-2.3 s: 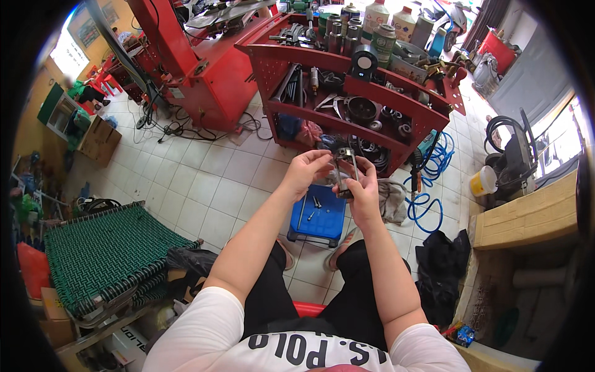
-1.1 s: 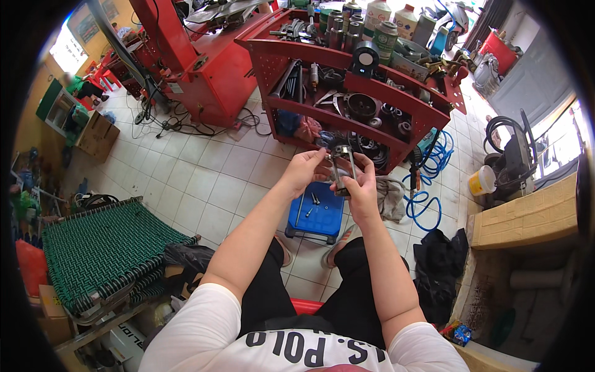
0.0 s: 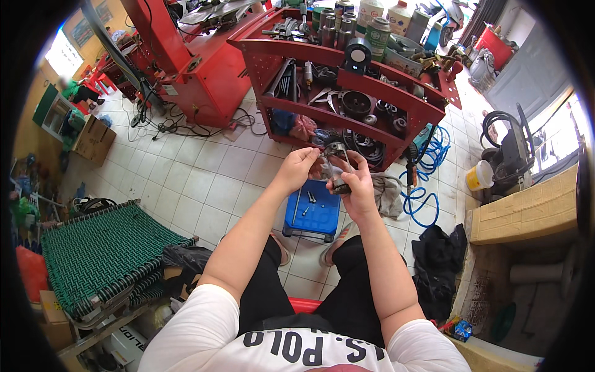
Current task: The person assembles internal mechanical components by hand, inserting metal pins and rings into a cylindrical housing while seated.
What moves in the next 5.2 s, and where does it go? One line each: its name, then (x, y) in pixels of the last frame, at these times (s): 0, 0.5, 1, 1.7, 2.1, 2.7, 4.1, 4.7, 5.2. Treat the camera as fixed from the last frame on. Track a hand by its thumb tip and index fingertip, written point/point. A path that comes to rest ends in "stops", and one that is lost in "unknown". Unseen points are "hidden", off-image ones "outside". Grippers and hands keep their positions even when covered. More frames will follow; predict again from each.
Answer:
cylindrical metal cage housing: (337, 167) (338, 167) (340, 166) (339, 167) (338, 166) (335, 166) (340, 177) (340, 181) (338, 182)
small metal bolt: (321, 153) (323, 153) (323, 153) (324, 154) (324, 152) hidden (332, 158) stops
left hand: (318, 150)/(323, 158) (321, 152)/(323, 157) (321, 153)/(323, 155) (321, 155)/(321, 155) (323, 154)/(326, 153) (325, 161)/(327, 149) (327, 160)/(333, 154) stops
right hand: (344, 174)/(348, 154) (343, 177)/(348, 154) (345, 174)/(348, 154) (345, 174)/(348, 154) (340, 176)/(348, 153) (328, 184)/(346, 152) (340, 167)/(334, 165) stops

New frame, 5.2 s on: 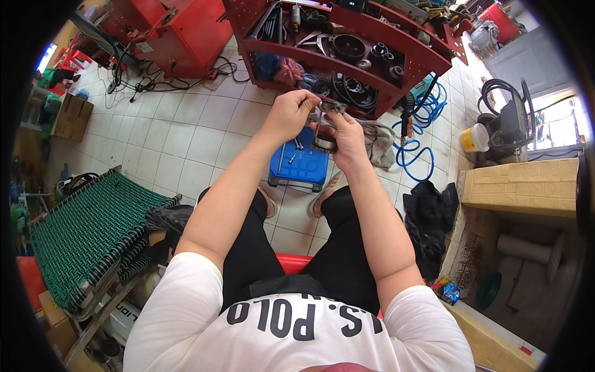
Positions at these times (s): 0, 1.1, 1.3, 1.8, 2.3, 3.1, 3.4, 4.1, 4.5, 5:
left hand: (318, 98)/(318, 103) (314, 98)/(311, 111) (310, 91)/(311, 109) (313, 96)/(313, 104) (315, 95)/(312, 111) (315, 95)/(315, 109) (315, 94)/(306, 117) (318, 96)/(314, 114) (323, 100)/(315, 110) (319, 94)/(321, 111)

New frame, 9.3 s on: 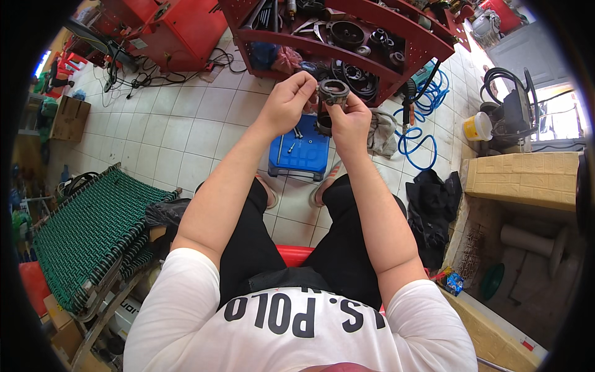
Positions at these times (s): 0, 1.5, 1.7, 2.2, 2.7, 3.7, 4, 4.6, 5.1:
left hand: (313, 80)/(317, 94) (315, 87)/(317, 84) (318, 87)/(319, 79) (319, 82)/(323, 79) (317, 84)/(321, 82) stops

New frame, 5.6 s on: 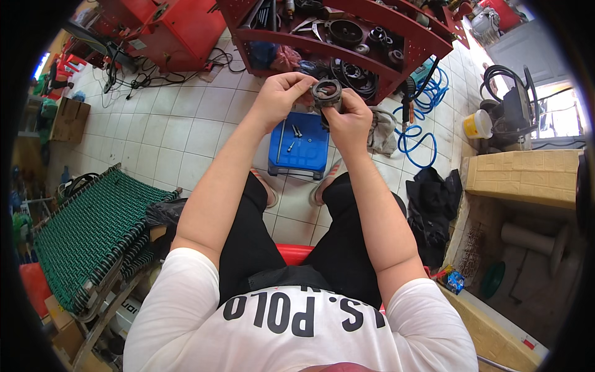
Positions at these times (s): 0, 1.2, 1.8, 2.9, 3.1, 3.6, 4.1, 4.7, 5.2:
right hand: (324, 104)/(326, 93) (324, 101)/(328, 94) (322, 100)/(326, 96) (322, 101)/(326, 97) (322, 101)/(326, 96) (322, 102)/(326, 97) (322, 102)/(325, 96) (330, 90)/(324, 89) (331, 90)/(324, 90)

